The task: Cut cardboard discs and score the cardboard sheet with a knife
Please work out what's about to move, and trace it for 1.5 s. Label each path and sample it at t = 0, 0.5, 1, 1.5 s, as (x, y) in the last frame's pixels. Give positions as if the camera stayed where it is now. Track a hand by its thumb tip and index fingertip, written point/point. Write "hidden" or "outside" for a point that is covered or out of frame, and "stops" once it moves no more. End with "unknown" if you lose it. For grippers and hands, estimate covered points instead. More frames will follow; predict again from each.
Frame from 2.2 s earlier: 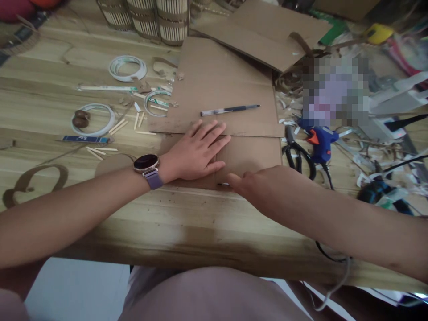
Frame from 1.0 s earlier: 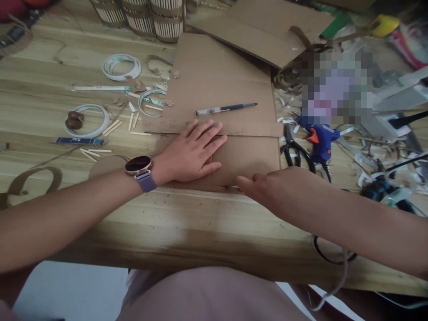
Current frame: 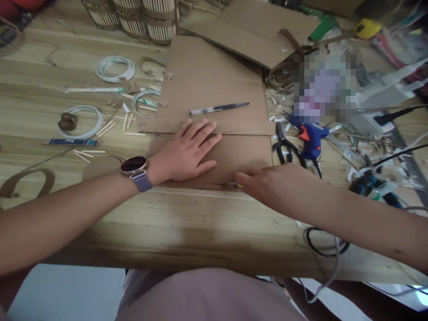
yellow and black utility knife: (239, 185) (231, 185) (238, 186) (244, 187)
right hand: (253, 183)/(249, 189) (260, 189)/(244, 188) (268, 186)/(255, 191) (276, 186)/(255, 189)

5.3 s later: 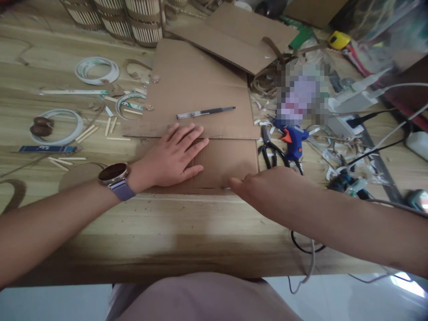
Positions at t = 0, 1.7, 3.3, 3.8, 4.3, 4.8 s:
yellow and black utility knife: (230, 188) (273, 192) (267, 190) (297, 194) (232, 188) (201, 185)
left hand: (202, 167)/(208, 142) (200, 167)/(209, 142) (200, 168)/(207, 143) (200, 167)/(212, 142) (199, 164)/(205, 146) (187, 164)/(194, 143)
right hand: (267, 192)/(241, 190) (270, 193)/(270, 191) (294, 189)/(266, 188) (293, 192)/(290, 192) (227, 188)/(232, 184) (197, 188)/(204, 184)

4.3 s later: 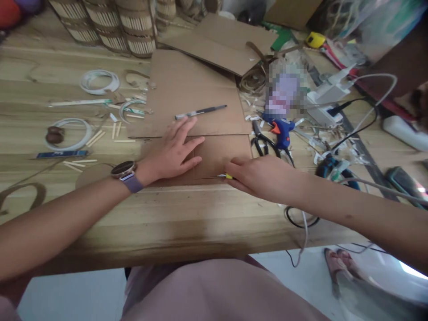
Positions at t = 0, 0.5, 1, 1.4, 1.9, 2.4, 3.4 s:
yellow and black utility knife: (230, 177) (202, 177) (194, 176) (188, 176) (192, 177) (195, 178) (239, 169)
left hand: (199, 158)/(203, 142) (188, 159)/(193, 140) stops
right hand: (225, 177)/(230, 174) (198, 179)/(204, 176) (192, 179)/(196, 176) (195, 176)/(195, 176) unknown

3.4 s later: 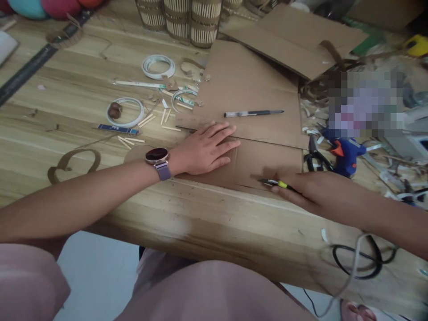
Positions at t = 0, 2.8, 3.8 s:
yellow and black utility knife: (284, 185) hidden (200, 172)
left hand: (227, 160)/(238, 143) (221, 150)/(234, 142) (220, 152)/(235, 143)

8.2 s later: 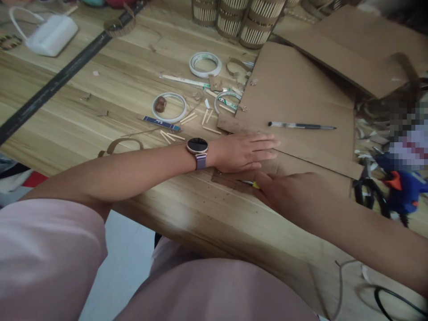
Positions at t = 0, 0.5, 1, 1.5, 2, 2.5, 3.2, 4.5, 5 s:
yellow and black utility knife: hidden hidden hidden (253, 190) (303, 211) (353, 176) outside stops
rectangular scored cardboard sheet: (280, 167) (280, 167) (280, 167) (280, 167) (280, 167) (280, 167) (280, 167) (280, 167) (278, 180)
left hand: (259, 167)/(274, 157) (261, 165)/(273, 156) (260, 165)/(274, 156) (259, 166)/(274, 156) (256, 166)/(274, 158) (256, 164)/(272, 157) (256, 216)/(275, 190) (247, 167)/(229, 153) (243, 187)/(235, 163)

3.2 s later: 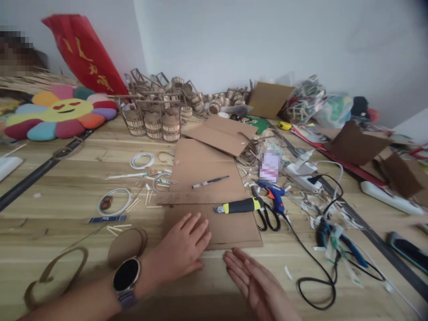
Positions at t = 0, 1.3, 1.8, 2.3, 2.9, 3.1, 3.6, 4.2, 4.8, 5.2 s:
yellow and black utility knife: (241, 206) (241, 206) (241, 206) (241, 206) (241, 206) (241, 206) (242, 221) (280, 245) (314, 273) (313, 266)
rectangular scored cardboard sheet: (214, 226) (214, 226) (210, 226) (210, 222) (208, 231) stops
left hand: (205, 268)/(210, 235) (175, 232)/(169, 222) (177, 249)/(175, 228) (166, 242)/(167, 221) (167, 258)/(188, 245) (169, 267)/(190, 257) (163, 268)/(184, 258) (143, 256)/(160, 246) (171, 254)/(184, 246) (220, 244)/(232, 242)
right hand: (246, 257)/(233, 251) (256, 238)/(254, 225) (258, 242)/(248, 223) (261, 240)/(258, 215) (266, 247)/(257, 232) (258, 261)/(248, 243) (246, 221)/(238, 209) (280, 244)/(280, 254) (303, 281)/(292, 255) (305, 272)/(291, 246)

